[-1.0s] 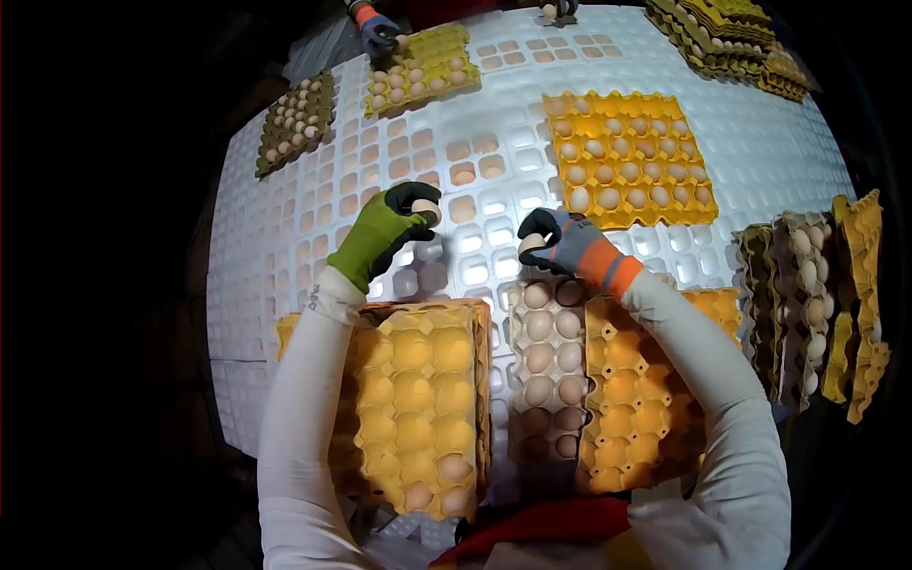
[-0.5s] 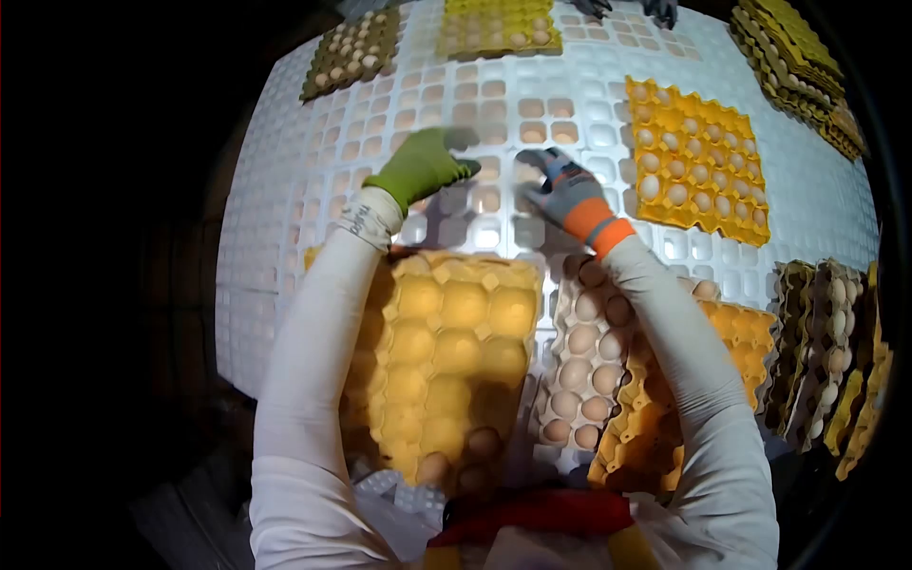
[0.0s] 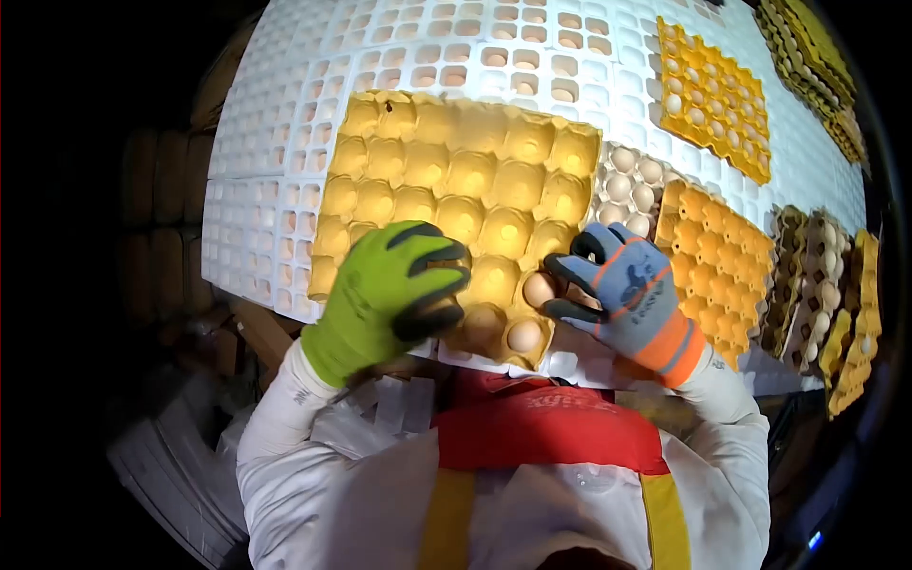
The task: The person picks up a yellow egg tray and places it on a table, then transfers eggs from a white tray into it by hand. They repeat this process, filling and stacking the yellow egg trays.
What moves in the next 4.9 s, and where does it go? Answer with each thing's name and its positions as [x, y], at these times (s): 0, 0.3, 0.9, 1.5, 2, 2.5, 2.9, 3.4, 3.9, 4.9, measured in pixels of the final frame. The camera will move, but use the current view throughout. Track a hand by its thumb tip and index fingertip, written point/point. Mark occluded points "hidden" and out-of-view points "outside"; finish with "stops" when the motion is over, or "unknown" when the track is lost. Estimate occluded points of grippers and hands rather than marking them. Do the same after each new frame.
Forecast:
yellow egg tray: [453, 221] [453, 221] [453, 221] [453, 221] [453, 221] [448, 219] [436, 201] [298, 151] [391, 126] [717, 291]
brown egg: [539, 289] [540, 287] [571, 348] [636, 110] hidden hidden hidden hidden hidden hidden
brown egg: [484, 328] [484, 329] [463, 323] hidden hidden hidden hidden hidden hidden hidden
brown egg: [524, 336] [524, 336] [524, 336] [524, 336] [524, 336] [530, 350] [674, 304] [736, 104] hidden hidden
left hand: [449, 311]/[462, 277] [471, 352]/[483, 320] [449, 359]/[463, 292] [331, 253]/[323, 214] [309, 243]/[296, 218] [310, 246]/[305, 221] [295, 269]/[291, 244] [302, 279]/[284, 255] [304, 319]/[272, 289] [328, 232]/[385, 154]
right hand: [560, 301]/[566, 270] [555, 312]/[554, 280] [547, 401]/[544, 317] [628, 118]/[639, 100] [579, 48]/[579, 33] [523, 367]/[538, 341] [691, 332]/[691, 275] [732, 105]/[738, 95] unknown

